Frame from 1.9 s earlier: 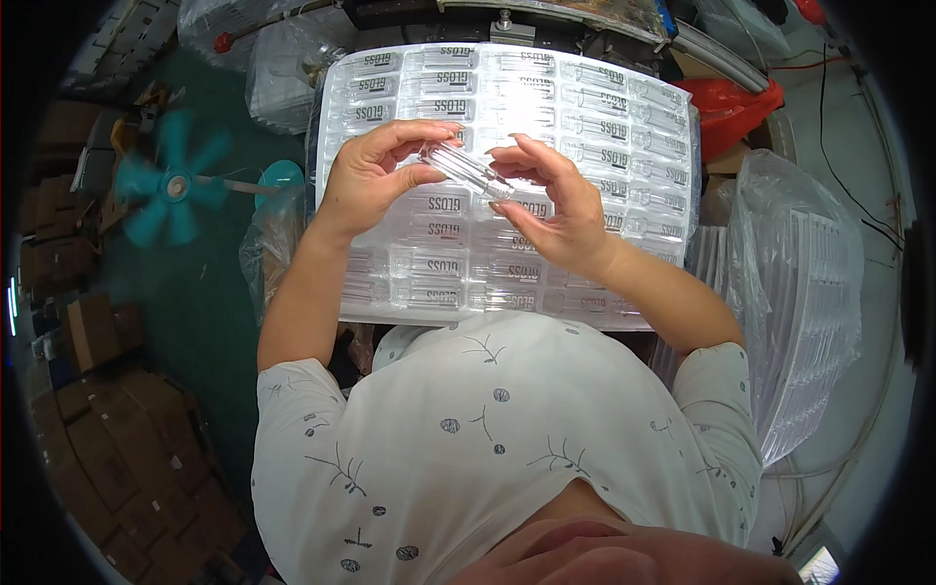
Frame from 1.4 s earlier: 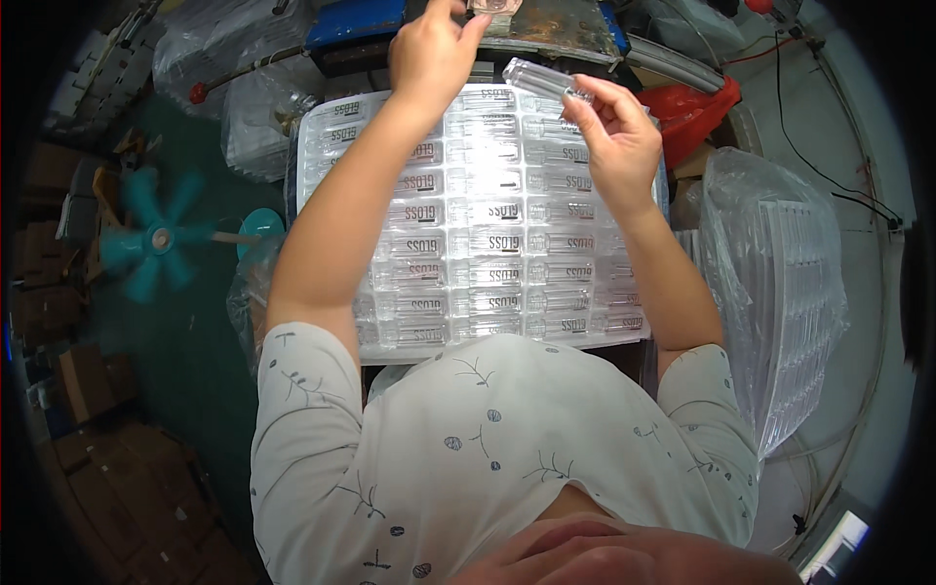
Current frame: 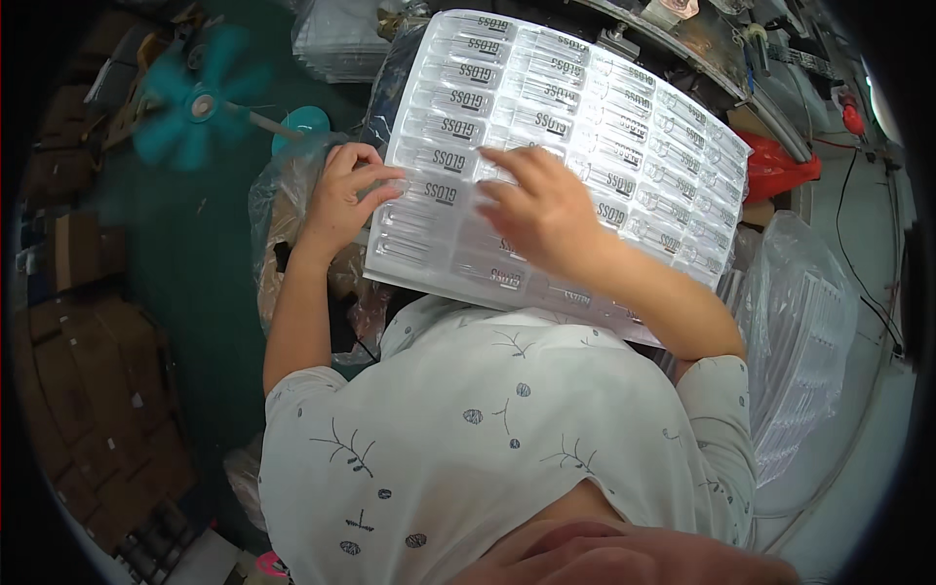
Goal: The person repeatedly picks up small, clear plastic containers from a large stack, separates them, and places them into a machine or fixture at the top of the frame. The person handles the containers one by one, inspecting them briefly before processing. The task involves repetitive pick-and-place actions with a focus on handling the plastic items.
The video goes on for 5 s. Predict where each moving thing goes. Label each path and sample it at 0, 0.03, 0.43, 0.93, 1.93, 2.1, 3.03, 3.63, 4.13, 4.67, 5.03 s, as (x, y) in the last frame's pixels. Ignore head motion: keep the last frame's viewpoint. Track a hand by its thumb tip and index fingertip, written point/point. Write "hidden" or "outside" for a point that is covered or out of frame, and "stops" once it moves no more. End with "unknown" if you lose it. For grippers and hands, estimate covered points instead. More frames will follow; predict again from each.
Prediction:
clear plastic gloss tube: (673, 6) (673, 6) (673, 6) hidden hidden outside (421, 219) (413, 219) stops
clear plastic gloss tube: (418, 222) (418, 222) (413, 222) (536, 162) (730, 77) (711, 22) hidden hidden hidden hidden hidden
clear plastic gloss tube: (409, 253) (409, 253) (409, 253) (409, 253) (409, 253) (409, 253) (409, 253) (405, 246) (505, 203) (613, 165) (735, 85)
left hand: (391, 192)/(394, 173) (388, 191)/(390, 171) (360, 180)/(358, 163) (510, 168)/(512, 113) outside (678, 3)/outside (384, 223)/(390, 201) (359, 225)/(362, 187) (469, 212)/(481, 173) (568, 132)/(569, 130) outside
right hand: (495, 201)/(491, 180) (478, 218)/(473, 196) (435, 239)/(433, 212) (543, 212)/(565, 149) (729, 91)/(747, 82) (708, 39)/(723, 24) (515, 178)/(514, 142) (432, 261)/(428, 237) (533, 240)/(544, 186) (629, 197)/(650, 168) (734, 102)/(750, 94)

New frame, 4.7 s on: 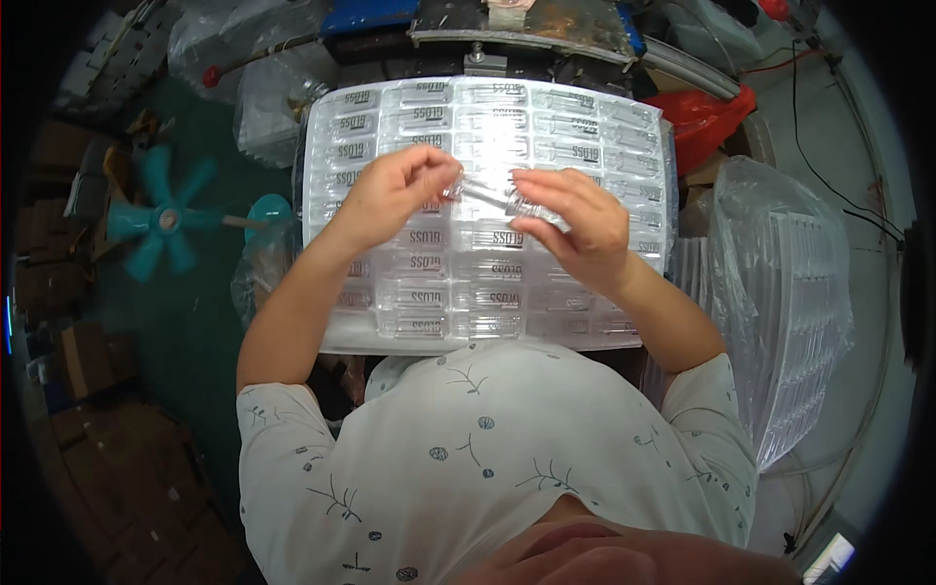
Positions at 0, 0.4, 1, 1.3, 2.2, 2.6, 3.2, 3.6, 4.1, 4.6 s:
clear plastic tray of tubes: (804, 314) (804, 314) (804, 314) (804, 314) (804, 314) (791, 337) (779, 333) (781, 334) (794, 349) (748, 324)
clear plastic gloss tube: hidden hidden (331, 197) (345, 325) hidden hidden hidden hidden hidden hidden
clear plastic gloss tube: (490, 195) (597, 53) hidden hidden outside stops
left hand: (448, 176)/(455, 171) outside (311, 224)/(302, 201) (324, 331)/(321, 311) (336, 318)/(333, 298) (723, 254)/(729, 237) (779, 200)/(769, 195) (786, 214)/(780, 208) (814, 231)/(807, 219) (693, 272)/(675, 221)
right hand: (515, 220)/(521, 185) (608, 72)/(623, 55) (504, 31)/outside (554, 105)/(562, 63) (689, 284)/(710, 263) (751, 397)/(767, 394) (789, 439)/(780, 435) (813, 424)/(806, 417) (831, 416)/(826, 415) (837, 398)/(839, 388)

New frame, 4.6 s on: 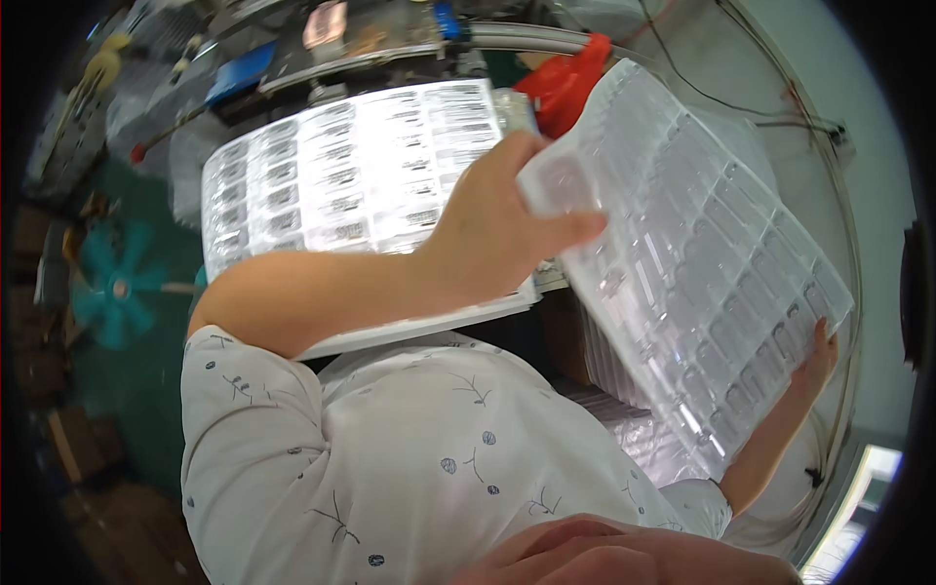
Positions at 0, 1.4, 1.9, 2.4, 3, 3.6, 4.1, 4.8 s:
clear plastic tray of tubes: (695, 271) (402, 237) stops
clear plastic gloss tube: hidden (523, 79) (528, 87) (493, 93) (463, 97) (474, 104) (481, 107) (470, 63)
left hand: (593, 221)/(562, 175) (215, 350)/(234, 310) (200, 268)/(171, 250) (470, 87)/(469, 62) (438, 78)/(446, 61) (469, 88)/(463, 72) (480, 95)/(461, 81) (411, 29)/(384, 42)
right hand: (819, 318)/(818, 307) (589, 123)/(578, 121) (553, 88)/(552, 67) (502, 125)/(514, 79) (482, 157)/(507, 73) (492, 164)/(497, 104) (500, 165)/(502, 103) (481, 94)/(487, 58)

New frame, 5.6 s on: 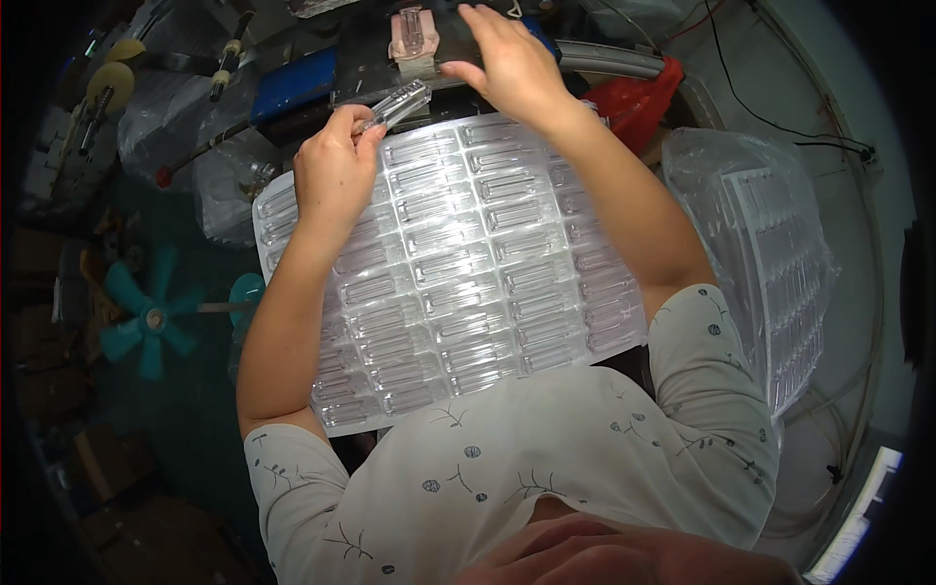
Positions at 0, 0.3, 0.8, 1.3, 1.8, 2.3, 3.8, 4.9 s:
clear plastic gloss tube: (392, 107) (555, 115) (563, 118) stops
clear plastic gloss tube: (412, 31) (412, 31) (412, 31) (412, 31) (412, 31) (351, 83) hidden hidden
clear plastic gloss tube: (566, 141) (566, 141) (572, 144) (488, 118) (498, 105) (414, 27) (411, 34) (414, 24)
clear plastic gloss tube: (579, 171) (579, 171) (579, 171) hidden hidden hidden (480, 137) (503, 66)
left hand: (384, 126)/(369, 109) (535, 127)/(526, 109) (508, 130)/(505, 105) (458, 129)/(457, 89) (432, 67)/(415, 67) (358, 95)/(332, 80) (462, 133)/(465, 94) (432, 41)/(402, 27)
right hand: (462, 50)/(476, 17) (624, 114)/(625, 98) (584, 149)/(583, 123) (509, 148)/(521, 82) (521, 126)/(529, 98) (416, 54)/(412, 35) (502, 185)/(507, 107) (504, 83)/(520, 62)

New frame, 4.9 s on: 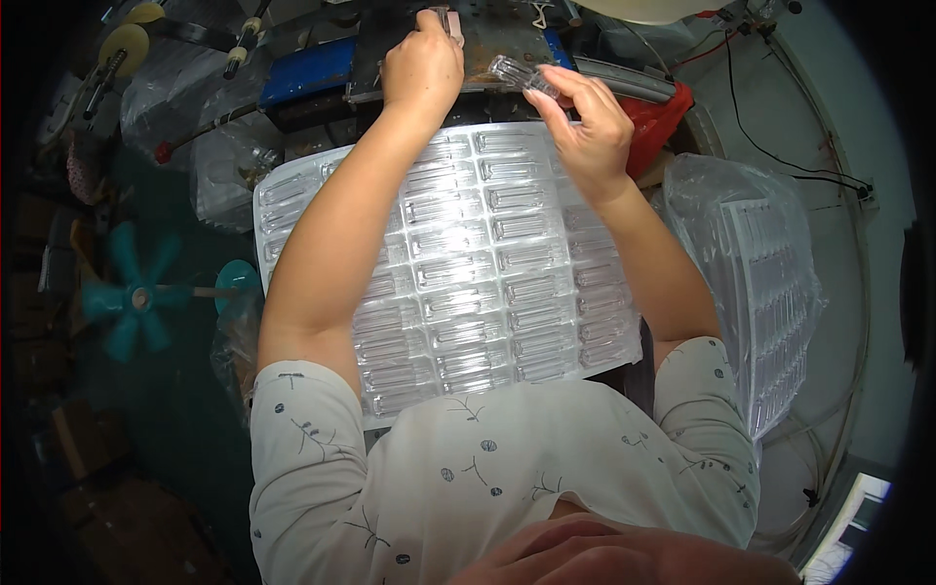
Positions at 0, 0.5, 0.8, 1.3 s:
clear plastic gloss tube: (443, 25) (370, 90) (557, 169) (590, 180)
clear plastic gloss tube: (526, 78) (439, 31) stops
left hand: (456, 44)/(427, 27) (354, 109)/(342, 97) (544, 167)/(535, 153) (555, 188)/(554, 173)
right hand: (526, 95)/(544, 76) (447, 59)/(457, 34) (644, 110)/(651, 89) (602, 224)/(600, 200)

